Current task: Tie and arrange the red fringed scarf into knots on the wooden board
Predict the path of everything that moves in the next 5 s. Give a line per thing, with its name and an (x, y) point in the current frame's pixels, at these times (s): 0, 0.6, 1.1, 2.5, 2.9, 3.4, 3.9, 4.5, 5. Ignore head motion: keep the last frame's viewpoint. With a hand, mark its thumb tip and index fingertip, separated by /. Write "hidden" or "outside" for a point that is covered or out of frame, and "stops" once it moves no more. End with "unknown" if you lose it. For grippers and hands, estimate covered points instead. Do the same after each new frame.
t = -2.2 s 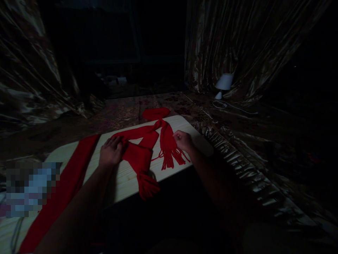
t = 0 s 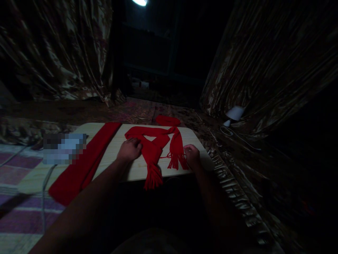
right hand: (186, 149)/(184, 148) (172, 165)/(171, 158) (172, 165)/(172, 159) (185, 155)/(177, 151) (188, 153)/(186, 154) (191, 155)/(188, 157) (185, 152)/(180, 149) (170, 153)/(170, 144) (173, 146)/(176, 135)

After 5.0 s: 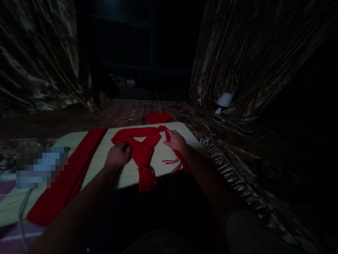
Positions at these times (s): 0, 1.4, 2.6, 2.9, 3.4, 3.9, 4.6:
red fringed scarf: (151, 142) (150, 141) (145, 139) (146, 137) (145, 136) (145, 138) (145, 139)
right hand: (165, 143)/(166, 131) (183, 144)/(184, 145) (148, 149)/(145, 150) (137, 153)/(140, 151) (142, 148)/(142, 149) (143, 156)/(136, 156) (145, 162)/(137, 163)

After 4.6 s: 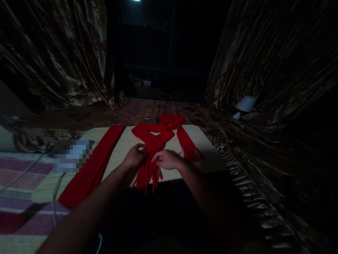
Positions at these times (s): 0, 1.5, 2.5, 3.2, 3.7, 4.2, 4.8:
left hand: (150, 157)/(147, 149) (146, 156)/(143, 150) (142, 147)/(140, 151) (141, 147)/(142, 142) stops
right hand: (159, 163)/(152, 163) (160, 177)/(159, 174) (188, 141)/(185, 142) (194, 145)/(192, 145) stops

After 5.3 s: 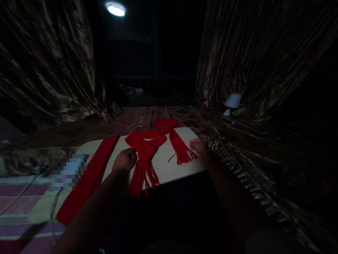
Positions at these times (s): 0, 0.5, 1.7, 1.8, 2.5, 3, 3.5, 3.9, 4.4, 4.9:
right hand: (190, 144)/(190, 143) (189, 149)/(190, 149) (188, 162)/(180, 163) (190, 160)/(182, 161) (192, 156)/(185, 153) (194, 156)/(187, 154) (194, 159)/(189, 160) (194, 161)/(187, 161) (192, 153)/(185, 151) (196, 148)/(193, 146)

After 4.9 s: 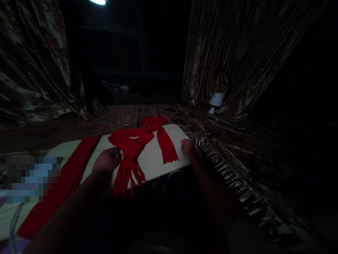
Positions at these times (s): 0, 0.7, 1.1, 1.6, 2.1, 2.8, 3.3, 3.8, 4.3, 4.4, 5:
right hand: (183, 144)/(180, 142) (182, 144)/(180, 143) (182, 144)/(180, 143) (182, 143)/(181, 143) (182, 144)/(181, 143) (182, 144)/(180, 143) (162, 135)/(159, 135) (144, 138)/(142, 136) (149, 124)/(146, 121) (153, 119)/(153, 117) (164, 132)/(162, 127)

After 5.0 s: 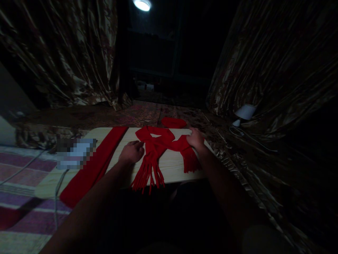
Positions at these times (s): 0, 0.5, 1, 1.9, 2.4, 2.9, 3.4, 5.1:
red fringed scarf: (164, 143) (157, 150) (161, 143) (161, 141) (163, 141) (159, 146) (157, 152) (168, 153)
left hand: (142, 148)/(143, 142) (141, 148)/(143, 143) (142, 148)/(143, 143) (142, 147)/(140, 141) (161, 147)/(159, 143) (153, 136)/(153, 137) unknown
right hand: (187, 136)/(186, 131) (162, 148)/(153, 146) (178, 153)/(176, 153) (166, 148)/(165, 150) (172, 147)/(169, 144) stops

